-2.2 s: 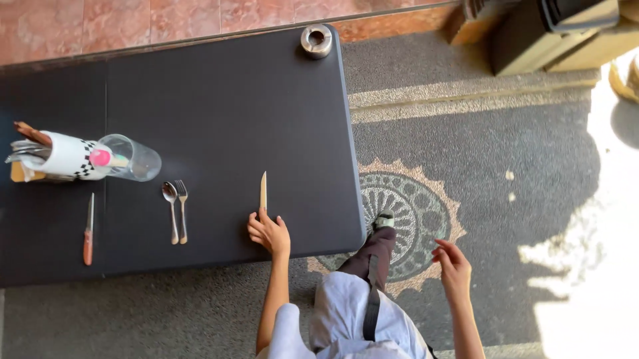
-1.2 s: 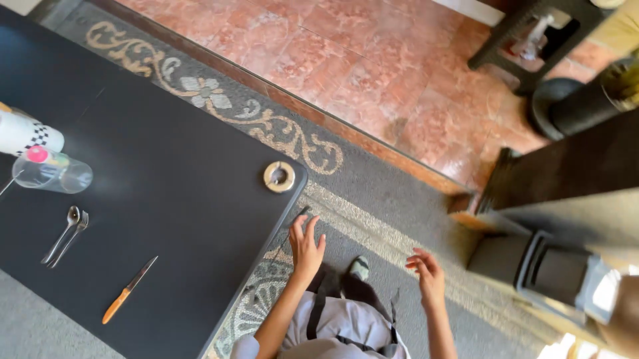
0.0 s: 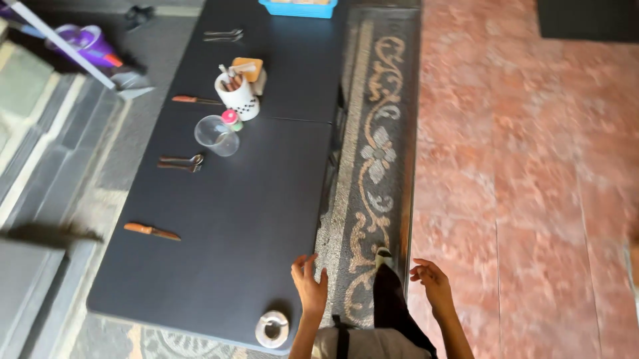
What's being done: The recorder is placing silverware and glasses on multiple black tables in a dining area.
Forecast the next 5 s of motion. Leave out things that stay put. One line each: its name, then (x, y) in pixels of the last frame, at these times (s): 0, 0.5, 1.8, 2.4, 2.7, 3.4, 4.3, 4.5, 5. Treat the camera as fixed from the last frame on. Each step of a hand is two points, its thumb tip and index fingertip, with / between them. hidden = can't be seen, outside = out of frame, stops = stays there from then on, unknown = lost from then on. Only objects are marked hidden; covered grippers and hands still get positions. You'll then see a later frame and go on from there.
knife with reddish-brown handle: hidden hidden (287, 23) (315, 42) (312, 43) (311, 38) stops
left hand: (322, 270)/(314, 255) (311, 180)/(302, 172) (291, 18)/(288, 13) (320, 97)/(301, 101) (326, 100)/(305, 106) (325, 99)/(303, 107) (225, 83)/(222, 82) (230, 92)/(228, 91) (223, 29)/(221, 32)
right hand: (418, 268)/(414, 261) (399, 144)/(392, 143) (292, 27)/(284, 38) (321, 42)/(323, 41) (321, 44)/(320, 38) (320, 38)/(312, 36) (306, 58)/(296, 56) (313, 63)/(306, 63) (291, 45)/(276, 35)

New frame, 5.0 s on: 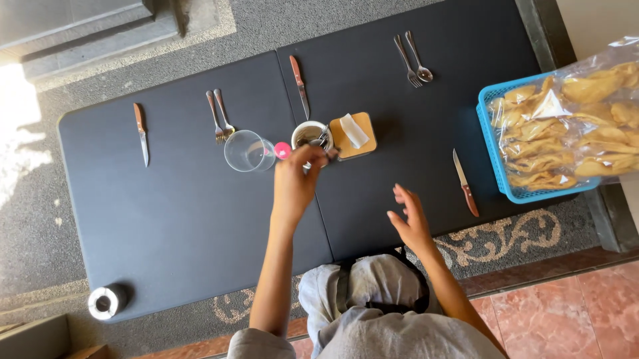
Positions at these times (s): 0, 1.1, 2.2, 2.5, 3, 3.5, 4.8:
metal spoon: (321, 152) (356, 199) (352, 202) (348, 207) stops
metal fork: hidden hidden hidden (318, 120) (349, 202) (367, 204) (360, 209)
left hand: (324, 156)/(319, 154) (326, 251)/(317, 223) (316, 126)/(316, 125) (309, 115)/(311, 115) (333, 184)/(335, 183) (355, 247)/(358, 217) (343, 247)/(345, 221)
right hand: (390, 213)/(395, 186) (368, 224)/(372, 206) (361, 224)/(364, 215) (375, 223)/(376, 217) (359, 216)/(357, 211) (377, 227)/(379, 214) (442, 204)/(460, 184)

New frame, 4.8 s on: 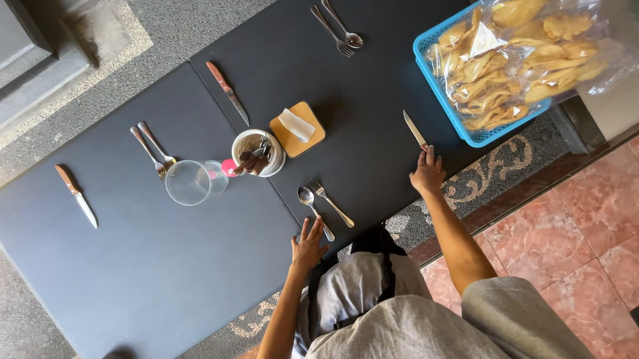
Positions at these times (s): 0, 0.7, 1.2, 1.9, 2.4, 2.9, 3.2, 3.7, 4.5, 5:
knife with reddish-brown handle: (421, 142) (405, 146) (408, 151) stops
knife with reddish-brown handle: hidden hidden hidden hidden hidden hidden (242, 166) (272, 262) (281, 259) (261, 261)
left hand: (327, 248)/(322, 221) (329, 247)/(323, 221) (331, 249)/(323, 222) (330, 253)/(322, 223) (330, 253)/(323, 223) (256, 197)/(248, 187) (252, 174)/(250, 171) (280, 304)/(269, 306) (278, 308)/(265, 296) (253, 312)/(244, 285)
right hand: (411, 174)/(423, 149) (397, 176)/(403, 154) (341, 219)/(339, 200) (337, 223)/(333, 204) (336, 228)/(332, 205) (349, 221)/(354, 201) (351, 226)/(351, 214) (317, 248)/(308, 245) (291, 273)/(282, 259) (264, 276)/(254, 262)

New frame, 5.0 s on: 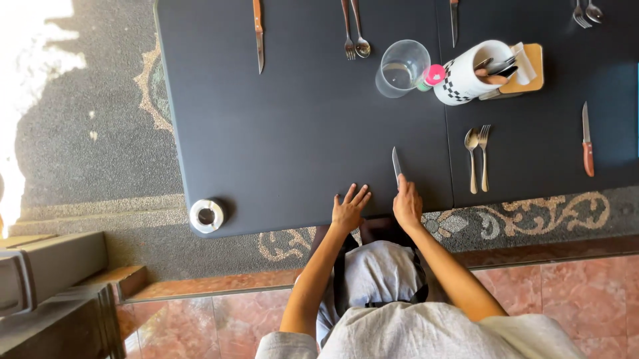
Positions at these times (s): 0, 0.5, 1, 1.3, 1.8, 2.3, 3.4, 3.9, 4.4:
knife with reddish-brown handle: (399, 177) (392, 175) (390, 177) (390, 177) (390, 177) (390, 177) (380, 179) stops
right hand: (399, 192)/(400, 174) (391, 179)/(403, 162) (404, 179)/(411, 158) (407, 178)/(411, 158) (409, 180)/(411, 160) (410, 179)/(411, 158) (380, 196)/(387, 188) (437, 143)/(437, 142) (524, 66)/(524, 60)

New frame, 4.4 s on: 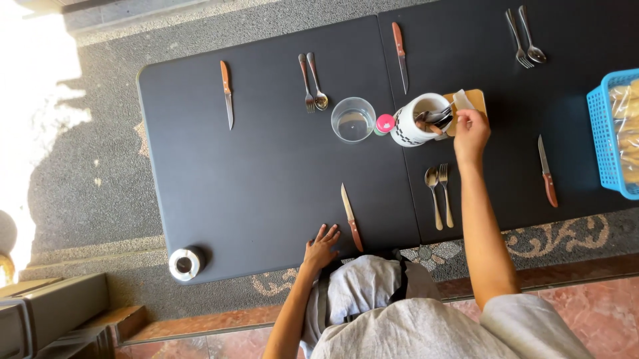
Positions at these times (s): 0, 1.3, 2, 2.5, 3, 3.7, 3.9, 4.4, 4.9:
metal fork: (448, 114) (299, 235) (263, 222) (263, 225) (266, 223) (261, 228) stops
large metal spoon: hidden hidden hidden hidden hidden hidden (432, 118) (451, 107) (456, 104)
left hand: (338, 254)/(340, 232) (293, 245)/(293, 243) (265, 232)/(263, 229) (267, 230)/(263, 234) (270, 227)/(266, 230) (267, 234)/(259, 238) (263, 241)/(259, 245) (271, 235)/(269, 236) (281, 230)/(280, 228)
right hand: (461, 115)/(460, 111) (320, 216)/(315, 217) (292, 254)/(289, 255) (301, 246)/(298, 246) (307, 243)/(303, 244) (456, 129)/(453, 125) (447, 118)/(445, 112) (483, 100)/(481, 97) (491, 93)/(489, 89)

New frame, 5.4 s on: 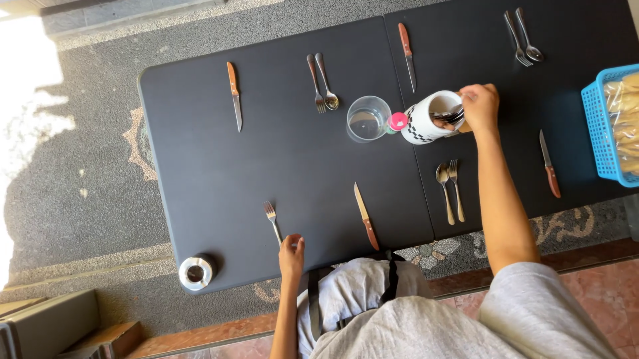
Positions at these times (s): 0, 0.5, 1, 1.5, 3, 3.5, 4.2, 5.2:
large metal spoon: (456, 108) (459, 104) (460, 101) (442, 109) stops
metal spoon: hidden hidden hidden (460, 114) (307, 227) (269, 237) (262, 230) (264, 228)
left hand: (301, 238)/(298, 236) (303, 238)/(300, 236) (304, 237)/(301, 235) (303, 240)/(300, 237) (278, 235)/(276, 230) (271, 249)/(268, 249) (266, 239)/(260, 238) (268, 237)/(263, 237)
right hand: (463, 98)/(462, 95) (467, 101)/(467, 99) (477, 93)/(475, 91) (468, 105)/(473, 106) (317, 209)/(318, 206) (280, 220)/(282, 218) (278, 238)/(284, 237) (276, 239)/(282, 238)

